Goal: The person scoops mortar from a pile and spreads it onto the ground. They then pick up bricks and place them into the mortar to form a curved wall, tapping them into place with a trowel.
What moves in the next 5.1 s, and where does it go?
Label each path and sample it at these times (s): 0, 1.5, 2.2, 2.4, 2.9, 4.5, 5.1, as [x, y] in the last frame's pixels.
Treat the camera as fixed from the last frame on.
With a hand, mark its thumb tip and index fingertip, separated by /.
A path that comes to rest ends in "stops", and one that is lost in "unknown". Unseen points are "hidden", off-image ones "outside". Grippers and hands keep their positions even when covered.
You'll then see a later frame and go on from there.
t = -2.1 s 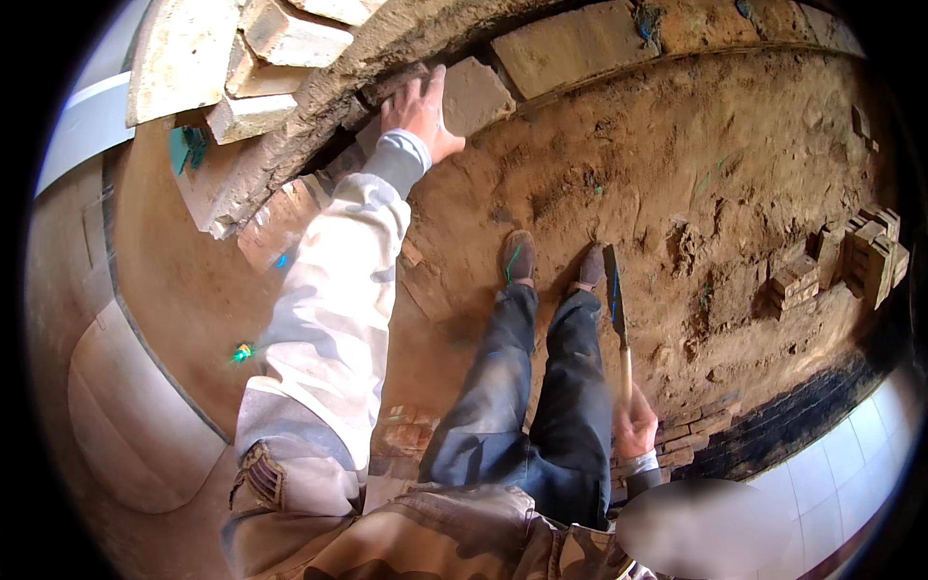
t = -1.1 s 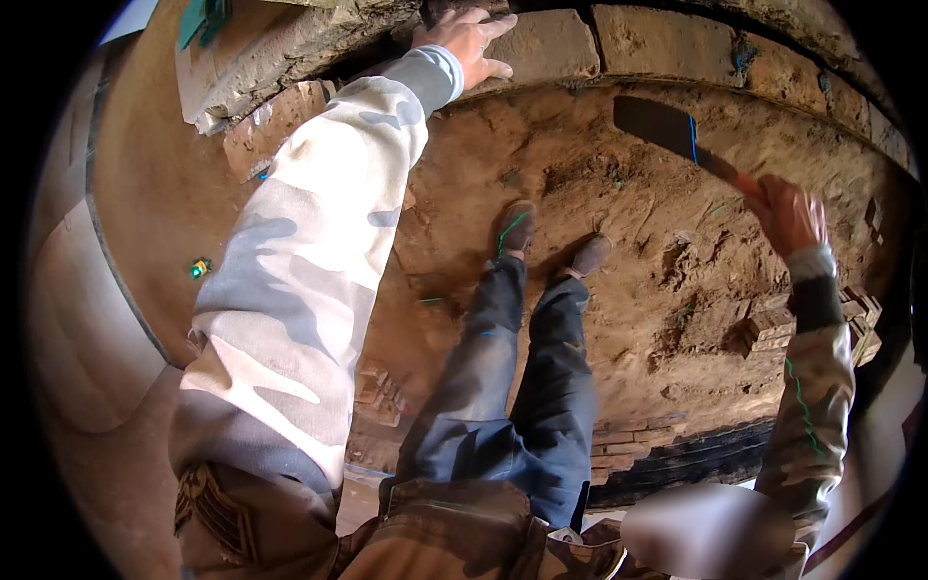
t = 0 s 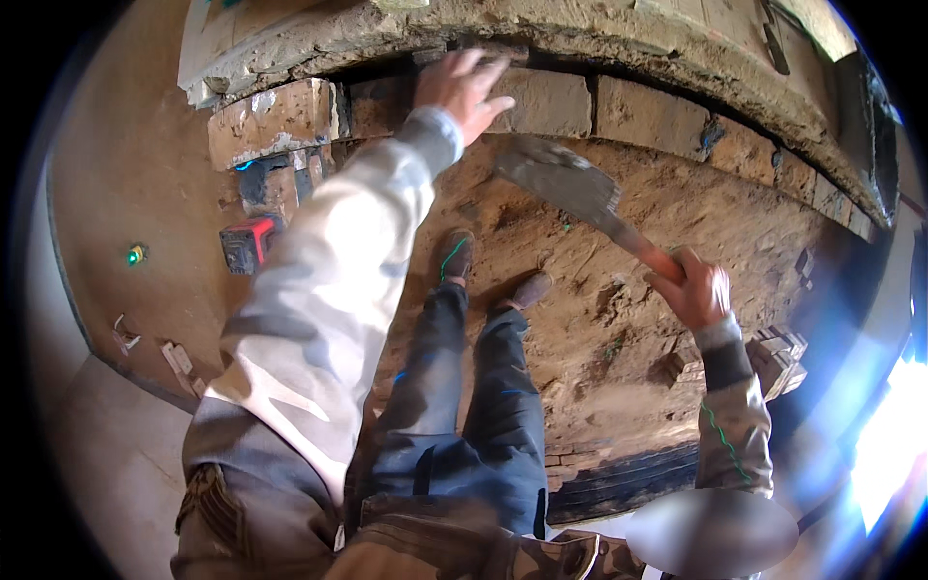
steel brick trowel with wooden handle: [594, 207] [703, 200] [867, 231] [903, 228] [885, 173] [888, 184] [658, 168]
brown clay brick with broken end: [534, 101] [527, 103] [513, 105] stops
left hand: [504, 104]/[496, 63] [472, 111]/[431, 108] outside outside outside outside [563, 319]/[533, 315]
right hand: [653, 273]/[674, 267] [735, 244]/[750, 250] [861, 296]/[852, 309] [900, 275]/[894, 291] [888, 206]/[891, 220] [879, 217]/[878, 214] [720, 219]/[734, 243]

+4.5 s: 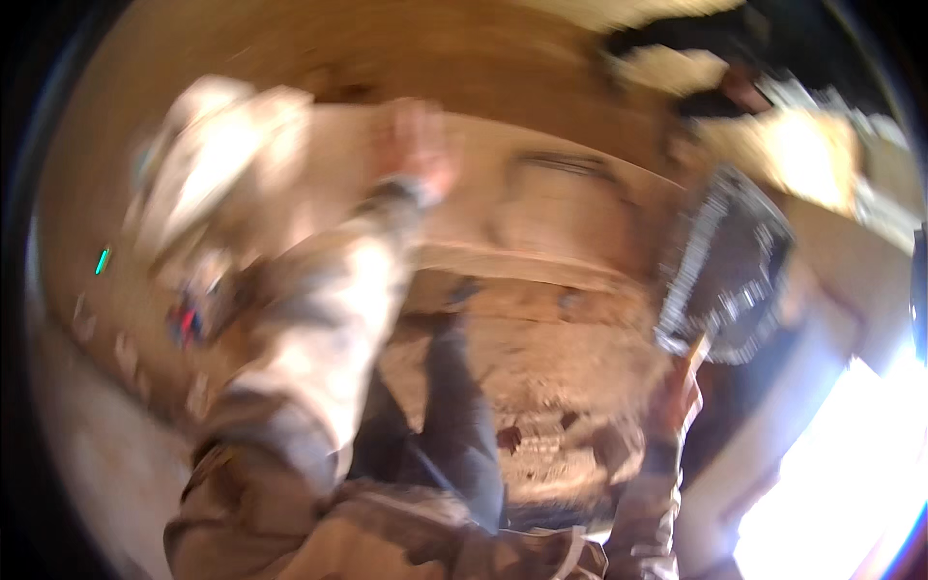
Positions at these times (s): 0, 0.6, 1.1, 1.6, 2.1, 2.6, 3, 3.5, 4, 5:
steel brick trowel with wooden handle: [706, 333] [405, 321] [285, 233] [244, 271] [258, 271] [298, 288] [269, 255] [239, 273] [266, 275] [331, 282]
left hand: [451, 138]/[434, 105] [352, 405]/[339, 397] [375, 415]/[363, 409] [372, 412]/[365, 409] [368, 414]/[363, 411] [358, 415]/[353, 410] [355, 413]/[351, 409] [345, 416]/[346, 414] [348, 417]/[344, 412] [350, 375]/[349, 365]
right hand: [669, 372]/[673, 366] [441, 366]/[459, 382] [326, 252]/[343, 243] [268, 282]/[254, 265] [263, 269]/[253, 259] [314, 302]/[328, 287] [285, 267]/[299, 252] [257, 289]/[266, 269] [289, 311]/[303, 297] [345, 314]/[361, 311]

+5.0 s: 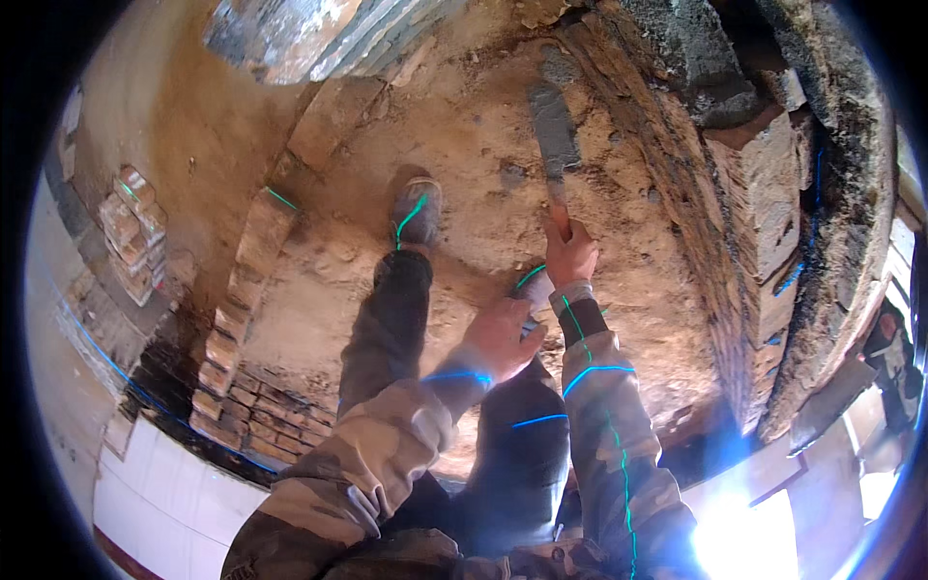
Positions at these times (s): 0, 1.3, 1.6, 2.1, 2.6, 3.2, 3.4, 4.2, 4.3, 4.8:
steel brick trowel with wooden handle: [554, 152] [606, 91] [572, 101] [651, 124] [665, 186] [694, 227] [688, 322] [558, 485] [552, 484] [516, 483]
left hand: [542, 333]/[527, 307] [603, 261]/[595, 213] [637, 263]/[634, 216] [678, 358]/[700, 362] [647, 343]/[661, 346] [633, 296]/[642, 297] [609, 295]/[613, 296] [557, 387]/[566, 378] [554, 406]/[568, 396] [537, 436]/[561, 422]
right hand: [551, 218]/[564, 226] [625, 176]/[632, 181] [583, 208]/[587, 212] [614, 223]/[606, 220] [615, 243]/[602, 232] [617, 264]/[610, 283] [605, 358]/[589, 374] [543, 483]/[541, 478] [537, 482]/[537, 477] [510, 477]/[513, 475]

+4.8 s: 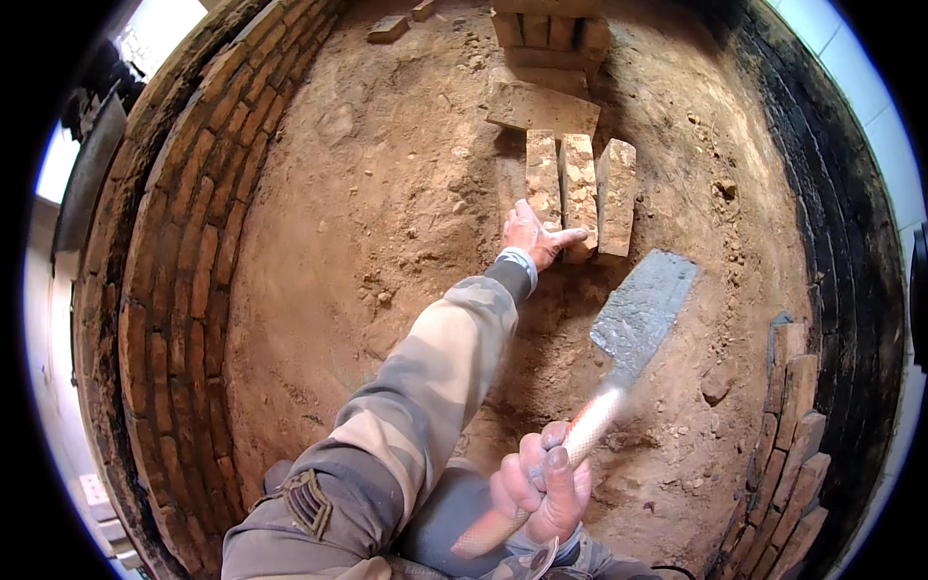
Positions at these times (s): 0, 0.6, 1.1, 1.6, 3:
steel brick trowel with wooden handle: [631, 341] [430, 277] [275, 427] [230, 435] [249, 425]
whole tan clay brick: [542, 181] [199, 554] outside outside [200, 562]
left hand: [576, 231]/[521, 204] [332, 424]/[335, 416] [268, 497]/[268, 485] [261, 514]/[268, 508] [281, 486]/[301, 474]
right hand: [553, 453]/[552, 437] [438, 358]/[421, 358] [325, 451]/[344, 455] [217, 434]/[232, 422] [302, 466]/[312, 463]

